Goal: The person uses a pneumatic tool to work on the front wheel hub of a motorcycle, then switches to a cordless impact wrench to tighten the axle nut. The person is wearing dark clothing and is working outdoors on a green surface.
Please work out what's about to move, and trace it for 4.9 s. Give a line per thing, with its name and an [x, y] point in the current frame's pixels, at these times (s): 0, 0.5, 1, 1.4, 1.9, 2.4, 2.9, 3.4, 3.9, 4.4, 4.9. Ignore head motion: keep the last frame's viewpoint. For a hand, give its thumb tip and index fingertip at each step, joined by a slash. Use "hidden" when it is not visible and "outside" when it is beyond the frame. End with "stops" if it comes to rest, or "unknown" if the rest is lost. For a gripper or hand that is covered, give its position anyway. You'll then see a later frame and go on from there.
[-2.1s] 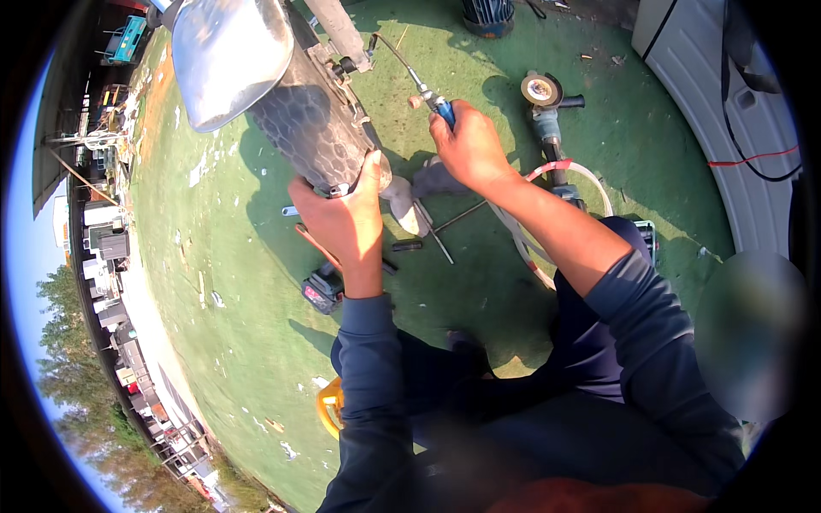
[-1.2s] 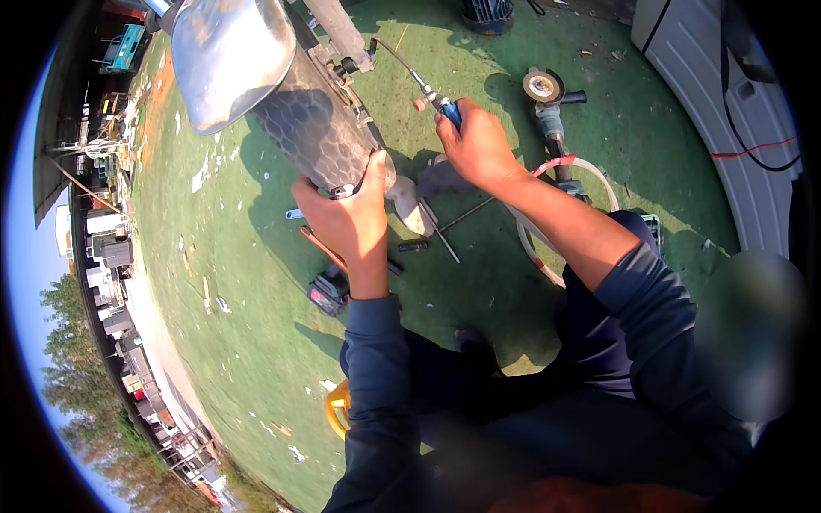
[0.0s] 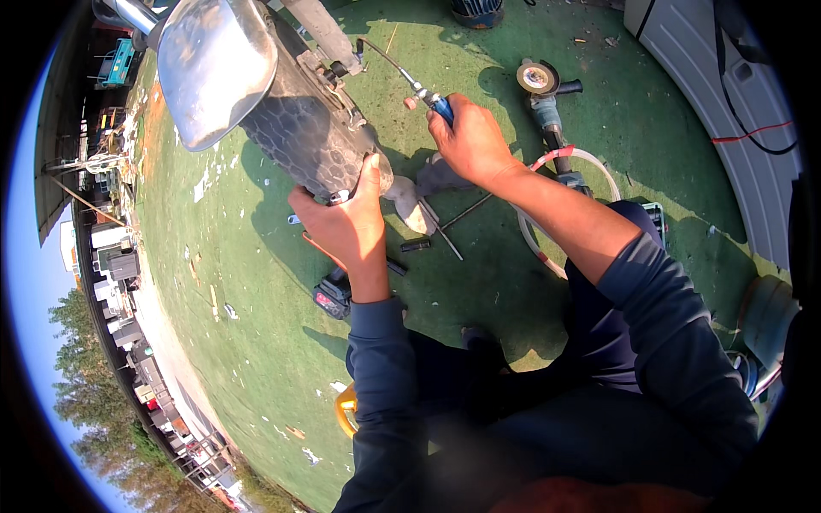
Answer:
blue-handled tool with long curved metal nozzle: [428, 97] [428, 99] [429, 98] [427, 99] [414, 108] [400, 115] [397, 119] stops
right hand: [432, 116]/[448, 121] [432, 116]/[447, 120] [432, 115]/[447, 119] [430, 117]/[445, 121] [421, 125]/[437, 127] [409, 128]/[418, 120] [401, 135]/[421, 135] stops

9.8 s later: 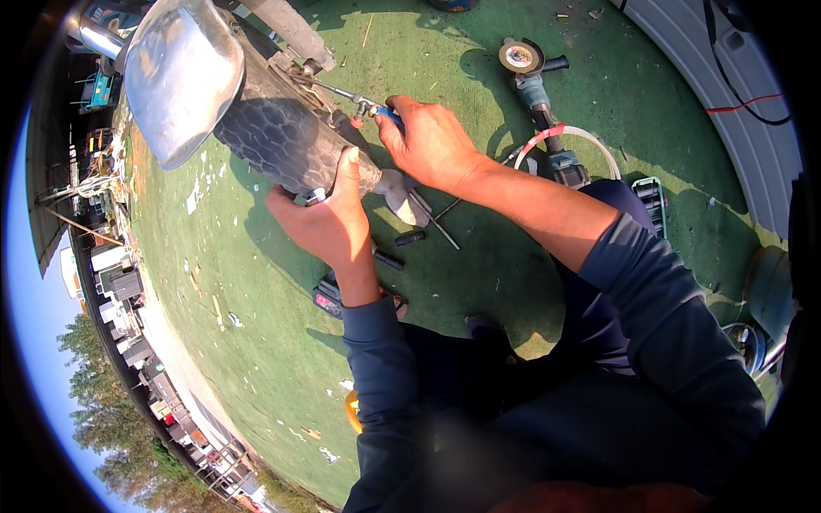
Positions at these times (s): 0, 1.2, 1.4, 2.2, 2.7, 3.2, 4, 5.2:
blue-handled tool with long curved metal nozzle: [375, 109] [375, 109] [378, 106] [386, 103] [391, 106] [391, 106] [385, 100] [385, 107]
right hand: [381, 121]/[401, 122] [382, 118]/[397, 116] [384, 117]/[403, 119] [393, 112]/[410, 115] [398, 116]/[409, 110] [398, 115]/[414, 116] [393, 111]/[409, 112] [394, 118]/[401, 110]

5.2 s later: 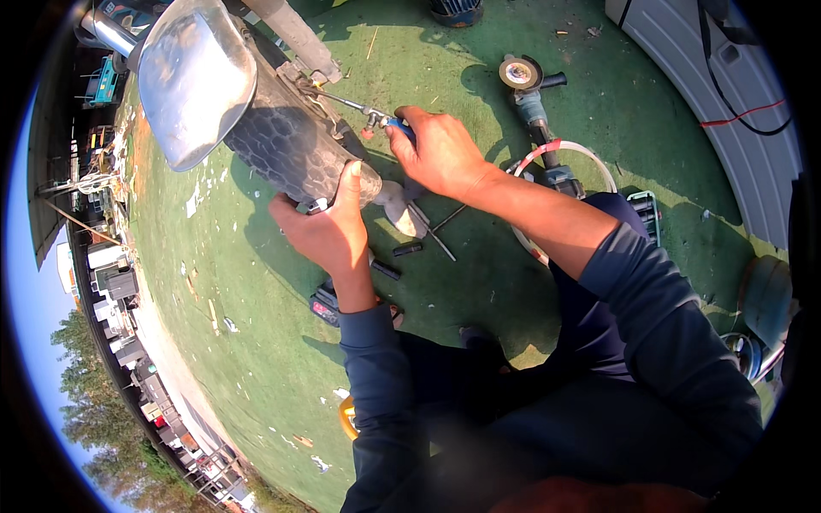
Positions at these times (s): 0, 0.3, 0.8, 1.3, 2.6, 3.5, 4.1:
right hand: [394, 132]/[401, 124] [402, 132]/[408, 123] [406, 129]/[413, 118] [406, 129]/[421, 126] [406, 127]/[414, 116] [398, 131]/[407, 123] [400, 128]/[408, 118]

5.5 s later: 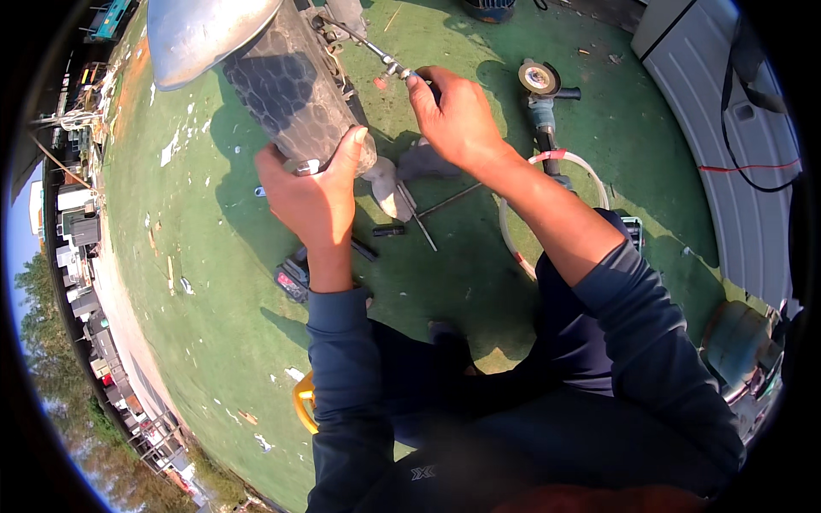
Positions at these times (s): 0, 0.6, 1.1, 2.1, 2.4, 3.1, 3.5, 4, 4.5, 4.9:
blue-handled tool with long curved metal nozzle: [404, 73] [402, 56] [401, 54] [401, 48] [400, 49] [395, 54] stops
right hand: [413, 84]/[418, 88] [409, 60]/[427, 84] [412, 61]/[430, 81] [415, 56]/[435, 77] [412, 58]/[437, 78] [405, 64]/[431, 88] stops

